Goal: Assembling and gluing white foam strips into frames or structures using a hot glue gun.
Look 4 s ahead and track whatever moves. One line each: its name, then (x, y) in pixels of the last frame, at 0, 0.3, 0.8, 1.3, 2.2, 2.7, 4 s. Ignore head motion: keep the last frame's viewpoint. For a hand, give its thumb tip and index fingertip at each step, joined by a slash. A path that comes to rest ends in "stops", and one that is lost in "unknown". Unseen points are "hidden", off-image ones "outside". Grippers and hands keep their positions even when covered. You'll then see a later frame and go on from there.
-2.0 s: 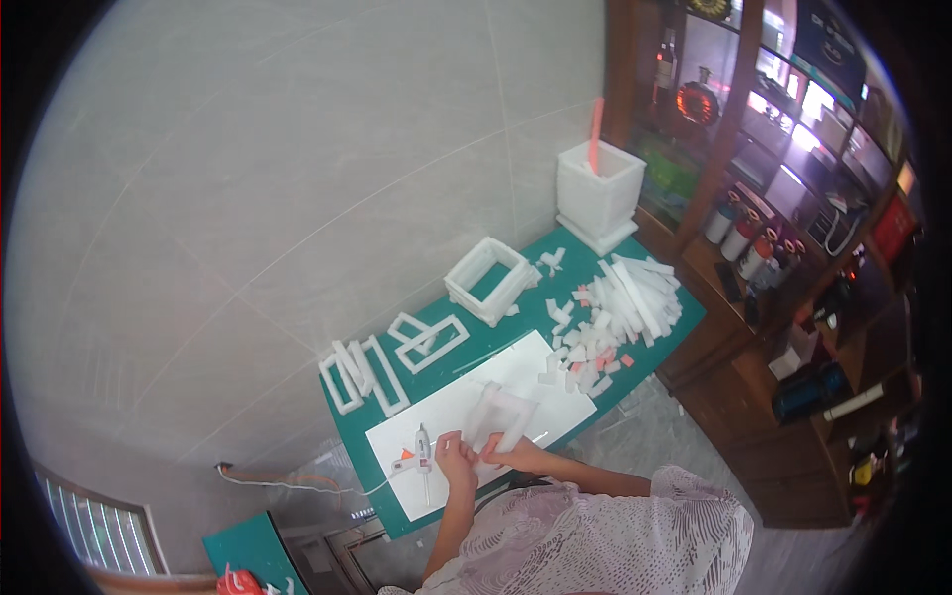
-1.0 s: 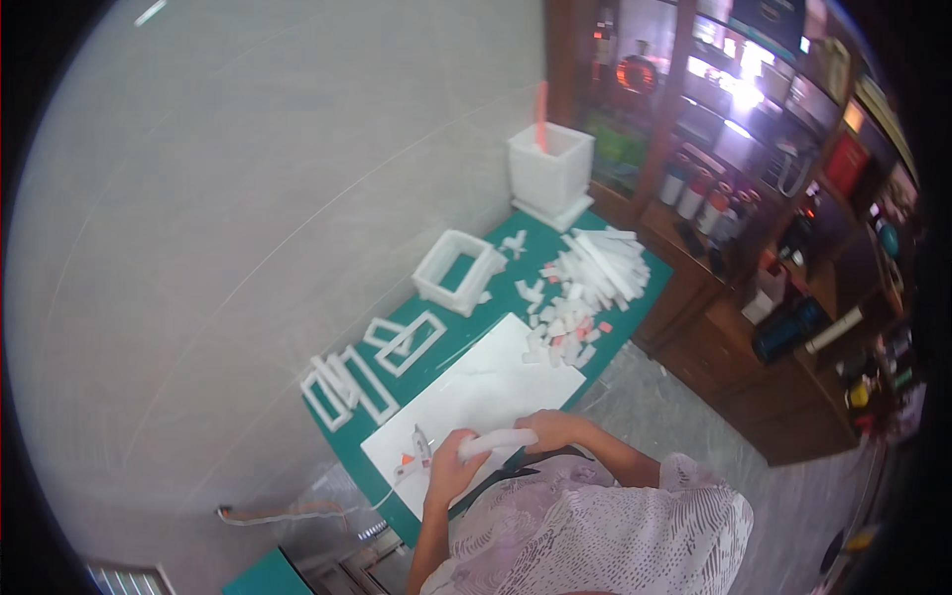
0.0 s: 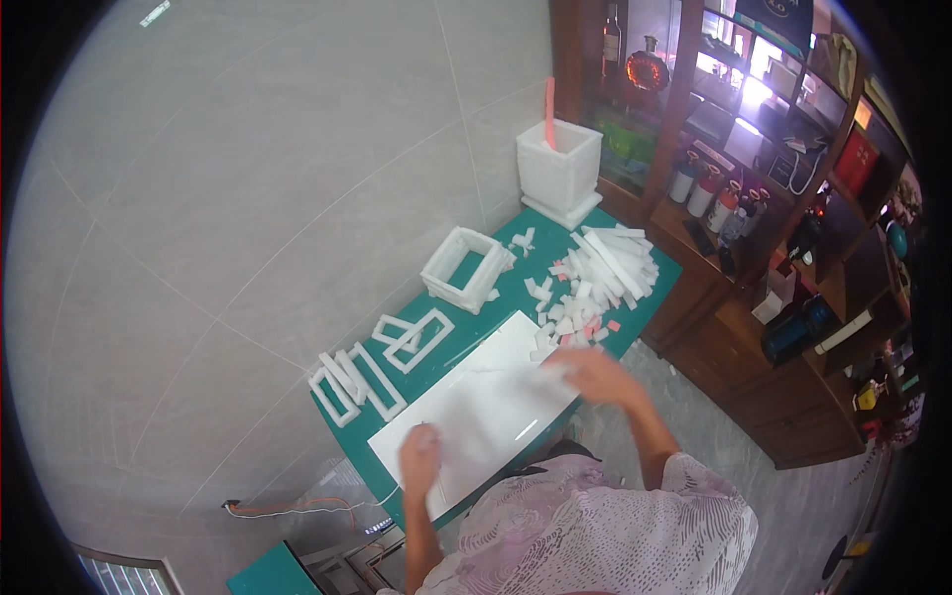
white foam frame: (521, 384) (513, 388) (519, 440) (564, 369) (591, 347) (614, 260) hidden
left hand: (439, 443)/(438, 434) (457, 439)/(448, 424) (518, 449)/(513, 436) (499, 450)/(492, 440) (396, 409)/(415, 413) (539, 384)/(536, 387) (511, 342)/(506, 337)
right hand: (570, 386)/(551, 374) (575, 386)/(560, 371) (541, 442)/(530, 434) (622, 374)/(604, 371) (589, 365)/(598, 339) (606, 255)/(611, 239) (673, 324)/(672, 312)

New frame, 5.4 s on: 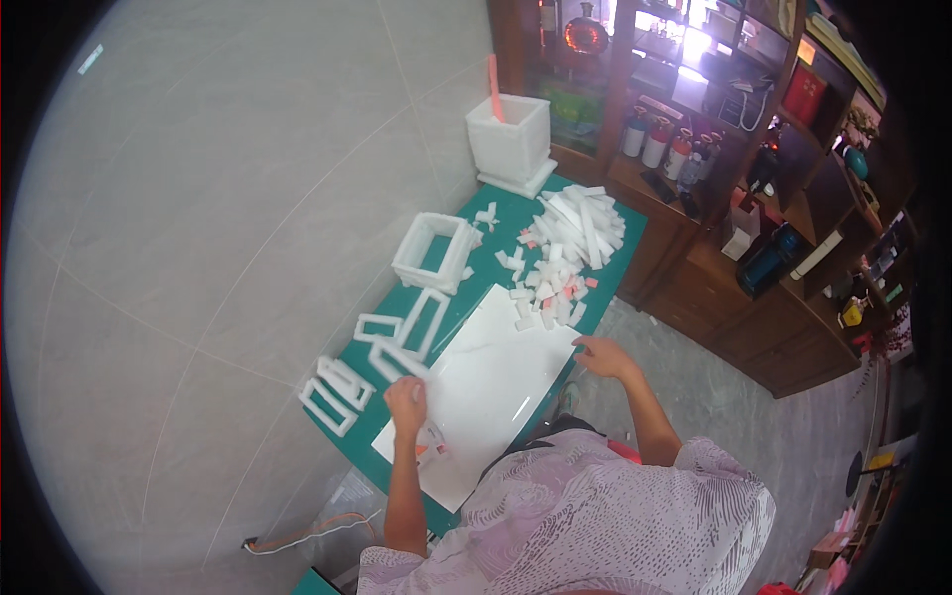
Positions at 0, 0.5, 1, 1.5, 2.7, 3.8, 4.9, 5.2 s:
long narrow white foam frame: (399, 364) (484, 379) (516, 427) (552, 430) (454, 343) (543, 335) (532, 279) (544, 279)
left hand: (420, 390)/(421, 386) (492, 432)/(485, 421) (527, 435)/(510, 427) (490, 447)/(489, 449) (499, 416)/(482, 393) (511, 443)/(505, 428) (556, 360)/(546, 350) (565, 358)/(556, 349)
right hand: (578, 361)/(574, 345) (503, 419)/(489, 409) (519, 438)/(516, 423) (572, 357)/(569, 351) (495, 382)/(501, 374) (547, 316)/(538, 316) (585, 239)/(590, 223) (584, 246)/(588, 224)

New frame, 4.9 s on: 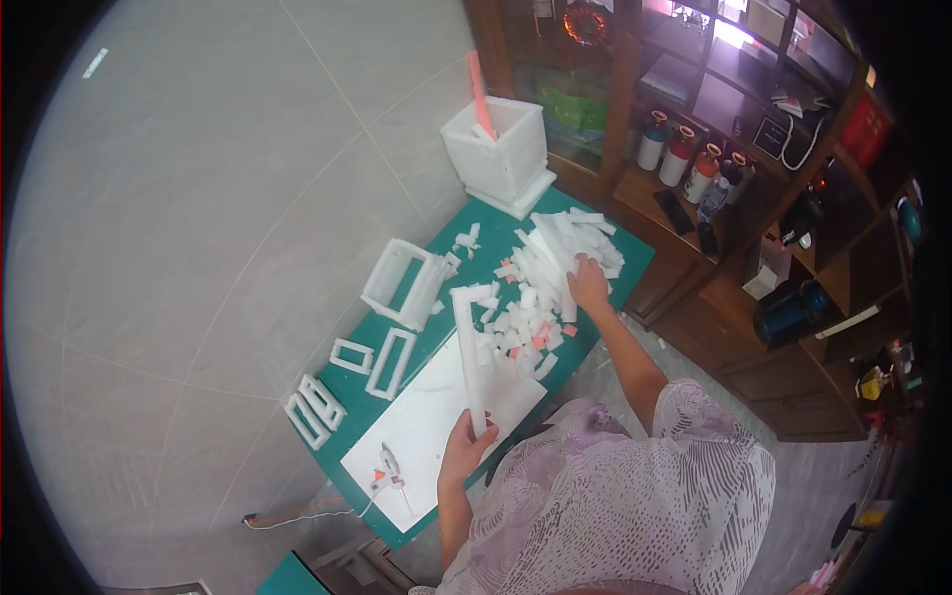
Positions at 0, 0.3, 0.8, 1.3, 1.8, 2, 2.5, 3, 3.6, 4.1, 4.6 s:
long narrow white foam frame: (470, 354) (484, 354) (461, 375) (445, 440) (405, 470) (403, 484) (409, 506) (353, 498) (356, 494) (370, 427) (325, 454)
left hand: (496, 431)/(489, 417) (507, 429)/(502, 416) (481, 447)/(475, 433) (450, 486)/(444, 472) (412, 480)/(399, 458) (406, 490)/(398, 470) (414, 514)/(413, 494) (317, 495)/(315, 469) (297, 489)/(298, 467) (412, 467)/(421, 468) (351, 471)/(365, 472)
right hand: (570, 277)/(578, 257) (568, 285)/(575, 260) (532, 321)/(538, 297) (449, 402)/(449, 408) (401, 480)/(406, 468) (402, 498)/(404, 482) (439, 510)/(436, 494) (399, 510)/(395, 492) (426, 511)/(431, 495) (420, 495)/(428, 485) (403, 488)/(408, 479)

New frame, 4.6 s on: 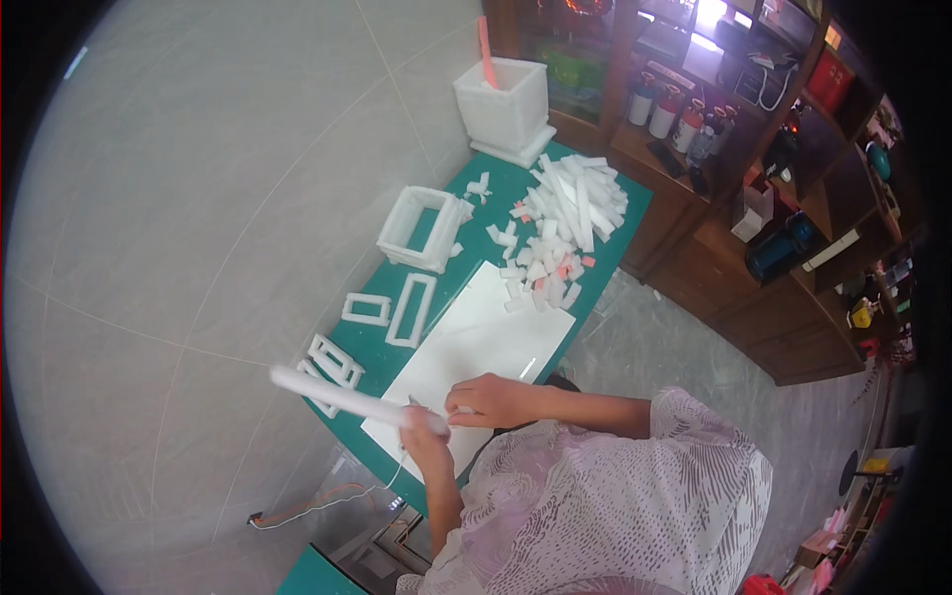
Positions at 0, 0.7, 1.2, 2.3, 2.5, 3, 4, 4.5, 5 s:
long narrow white foam frame: (357, 402) (400, 364) (458, 344) hidden hidden hidden hidden hidden hidden
rectangular white foam frame: (411, 309) (411, 309) (411, 309) (411, 309) (411, 309) (411, 309) (486, 351) (487, 356) (485, 343)
left hand: (389, 417)/(403, 417) (460, 393)/(461, 394) (516, 368)/(511, 373) (554, 358)/(541, 357) (500, 378)/(492, 379) (433, 358)/(422, 349) (486, 385)/(479, 369) (492, 357)/(485, 363) (488, 325)/(472, 319)
right hand: (460, 417)/(463, 408) (531, 266)/(530, 256) (522, 270)/(517, 255) (590, 208)/(597, 186) (598, 206)/(601, 184) (602, 263)/(604, 243) (496, 381)/(469, 360) (502, 368)/(487, 356) (505, 335)/(500, 330)

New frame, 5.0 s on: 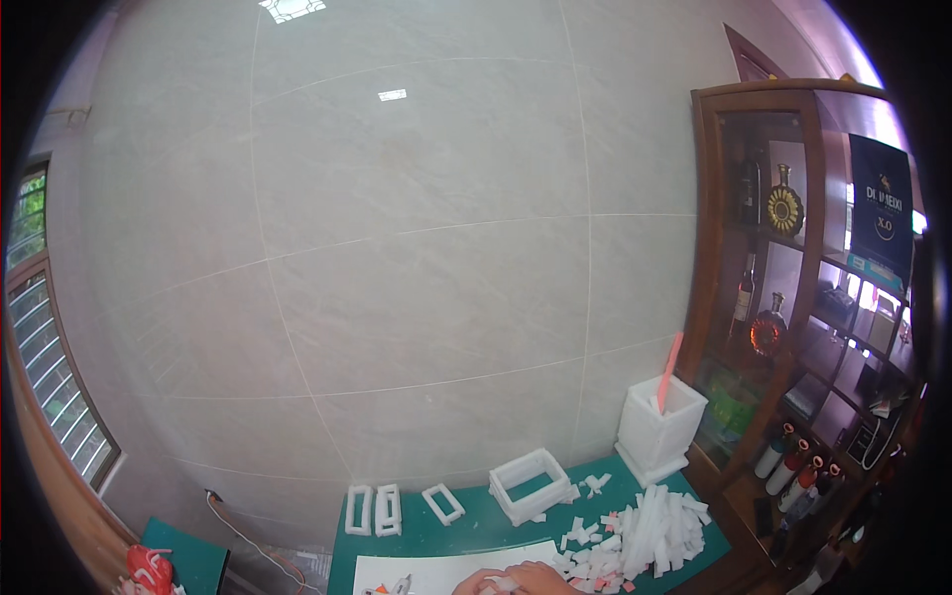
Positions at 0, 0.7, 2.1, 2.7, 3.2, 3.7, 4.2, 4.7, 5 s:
rectangular white foam frame: (501, 585) (541, 559) (577, 546) (572, 546) (516, 521) (552, 539) (533, 540) (368, 507) (566, 562)
left hand: (517, 577)/(511, 565) (493, 580)/(491, 561) outside outside (523, 579)/(522, 577) (547, 581)/(553, 588) (540, 579)/(541, 589) (407, 553)/(411, 565) outside
right hand: (516, 587)/(517, 583) (569, 532)/(566, 539) outside outside outside/(583, 584) outside/(566, 589) outside/(558, 594) outside/(615, 587) (631, 565)/(635, 545)

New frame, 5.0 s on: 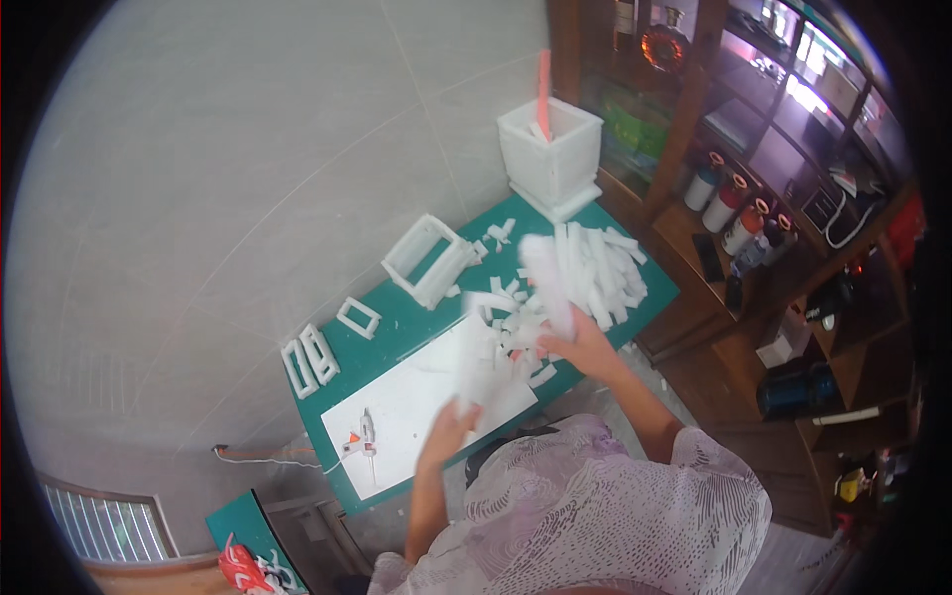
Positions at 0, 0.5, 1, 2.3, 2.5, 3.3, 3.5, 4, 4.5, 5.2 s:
rectangular white foam frame: (473, 357) (493, 393) (487, 413) hidden hidden hidden hidden hidden hidden hidden
left hand: (472, 413)/(472, 415) (492, 440)/(489, 438) (489, 447)/(480, 421) (489, 415)/(489, 402) (442, 404)/(444, 414) (467, 410)/(464, 413) (462, 395)/(462, 397) (443, 328)/(450, 323) (457, 404)/(445, 390) (447, 430)/(450, 423)
right hand: (545, 344)/(543, 315) (527, 379)/(531, 360) (520, 391)/(525, 363) (516, 406)/(516, 393) (548, 362)/(551, 348) (546, 300)/(551, 281) (545, 319)/(550, 304) (507, 409)/(510, 384) (598, 284)/(607, 278) (613, 285)/(633, 265)

